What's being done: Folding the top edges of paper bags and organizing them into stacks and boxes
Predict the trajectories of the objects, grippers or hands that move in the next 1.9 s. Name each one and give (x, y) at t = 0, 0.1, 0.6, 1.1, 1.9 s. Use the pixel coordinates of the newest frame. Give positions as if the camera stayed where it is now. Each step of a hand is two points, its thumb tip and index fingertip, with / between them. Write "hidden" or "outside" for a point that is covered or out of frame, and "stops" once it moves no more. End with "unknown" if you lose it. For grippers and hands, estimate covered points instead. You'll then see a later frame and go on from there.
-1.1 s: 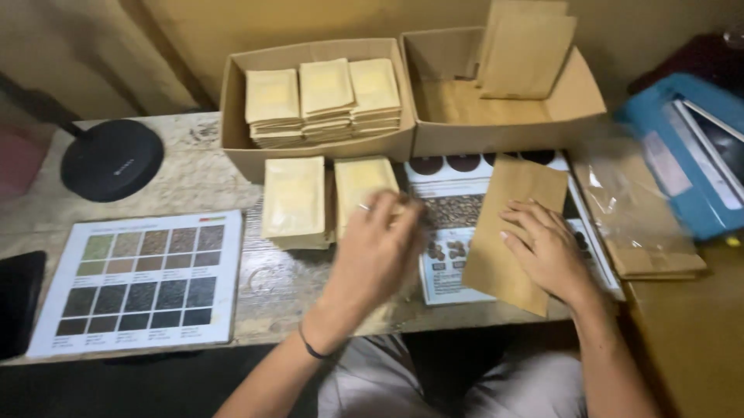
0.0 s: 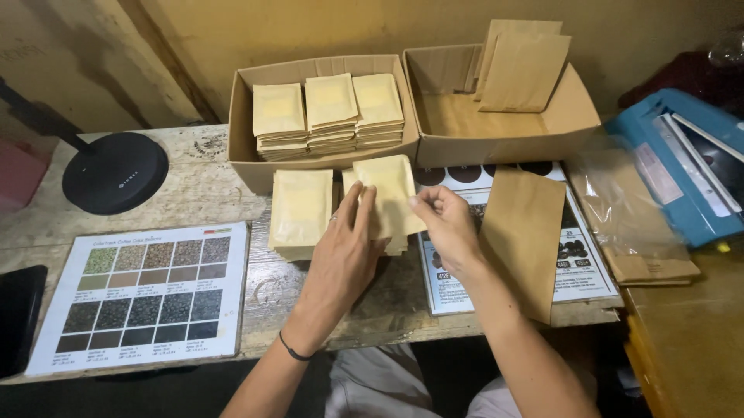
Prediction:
small cream paper packet: (388, 195) (401, 196) (434, 213) (435, 213) (435, 240)
small cream paper packet: hidden (377, 198) (377, 198) (377, 198) (437, 203)
left hand: (384, 241)/(373, 190) (383, 238)/(369, 188) (387, 233)/(382, 207) (373, 234)/(381, 219) (377, 236)/(393, 212)
right hand: (413, 198)/(416, 198) (426, 198)/(429, 195) (444, 228)/(455, 217) (445, 219)/(434, 215) (447, 206)/(455, 195)

